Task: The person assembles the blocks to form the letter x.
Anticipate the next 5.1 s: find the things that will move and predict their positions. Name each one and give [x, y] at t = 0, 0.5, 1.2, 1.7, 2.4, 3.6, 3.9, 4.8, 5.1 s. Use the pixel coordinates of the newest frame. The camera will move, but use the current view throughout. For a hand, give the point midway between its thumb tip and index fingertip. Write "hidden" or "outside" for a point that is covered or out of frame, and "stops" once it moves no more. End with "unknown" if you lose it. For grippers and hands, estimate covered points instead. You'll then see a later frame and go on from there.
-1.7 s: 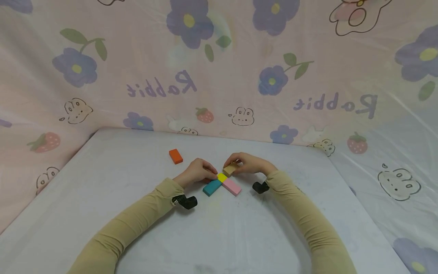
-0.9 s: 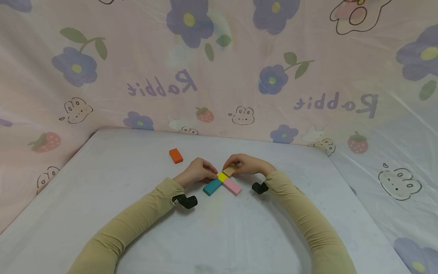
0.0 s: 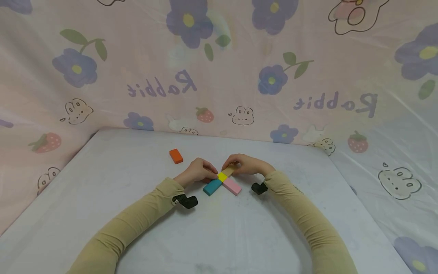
left hand: [219, 177] [219, 176] [219, 177] [219, 177] [219, 176] [187, 146] [180, 146] [173, 148] [174, 151]

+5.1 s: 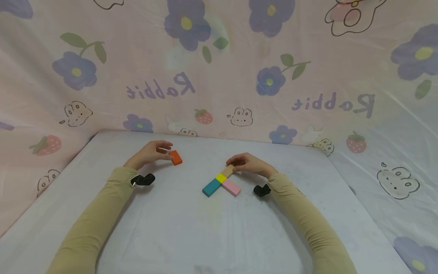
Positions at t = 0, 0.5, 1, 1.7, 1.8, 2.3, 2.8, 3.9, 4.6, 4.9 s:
orange block: [175, 158] [175, 157] [175, 157] [176, 159] [177, 159] [176, 160] [176, 160] [188, 160] [202, 164] [204, 165]
left hand: [173, 152] [173, 156] [175, 158] [176, 158] [176, 159] [176, 160] [176, 160] [188, 161] [203, 165] [206, 166]

